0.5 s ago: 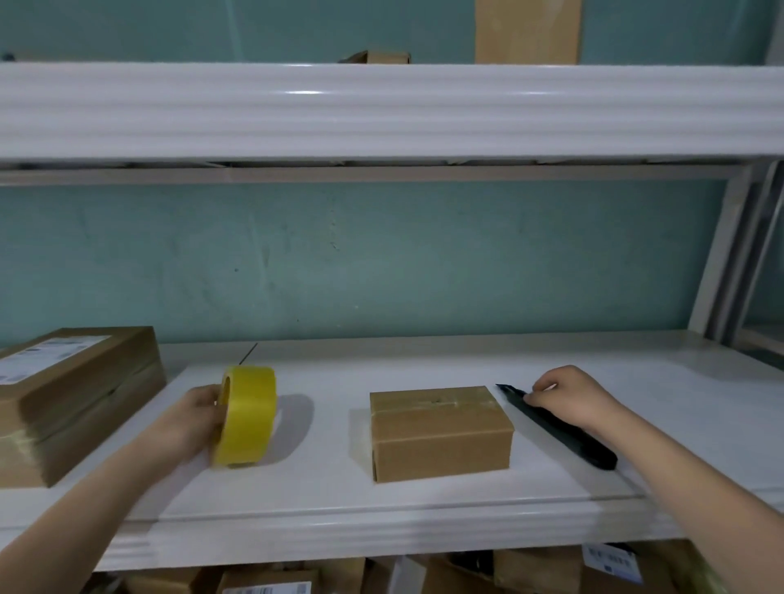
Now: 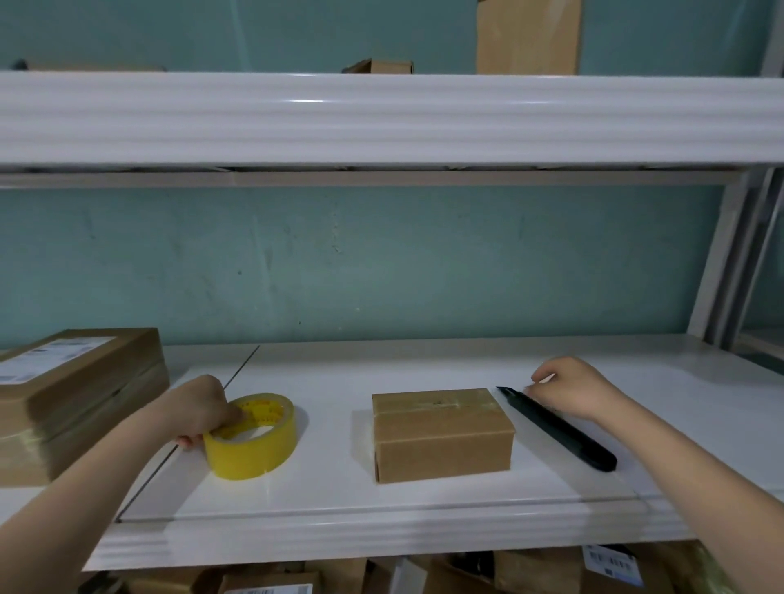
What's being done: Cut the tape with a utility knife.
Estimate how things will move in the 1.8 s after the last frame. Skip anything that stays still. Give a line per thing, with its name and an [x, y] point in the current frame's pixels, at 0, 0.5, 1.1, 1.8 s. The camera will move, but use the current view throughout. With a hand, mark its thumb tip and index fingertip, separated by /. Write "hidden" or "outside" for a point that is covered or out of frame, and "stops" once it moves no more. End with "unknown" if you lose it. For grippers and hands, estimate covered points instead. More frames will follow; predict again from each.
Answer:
small taped cardboard box: [441, 434] [438, 429] [432, 423] [418, 398]
left hand: [239, 409]/[217, 424] [413, 461]/[403, 408] [406, 453]/[398, 402] [411, 390]/[392, 379]
right hand: [524, 387]/[532, 383] [472, 467]/[451, 372] [462, 466]/[453, 375] [436, 380]/[425, 385]

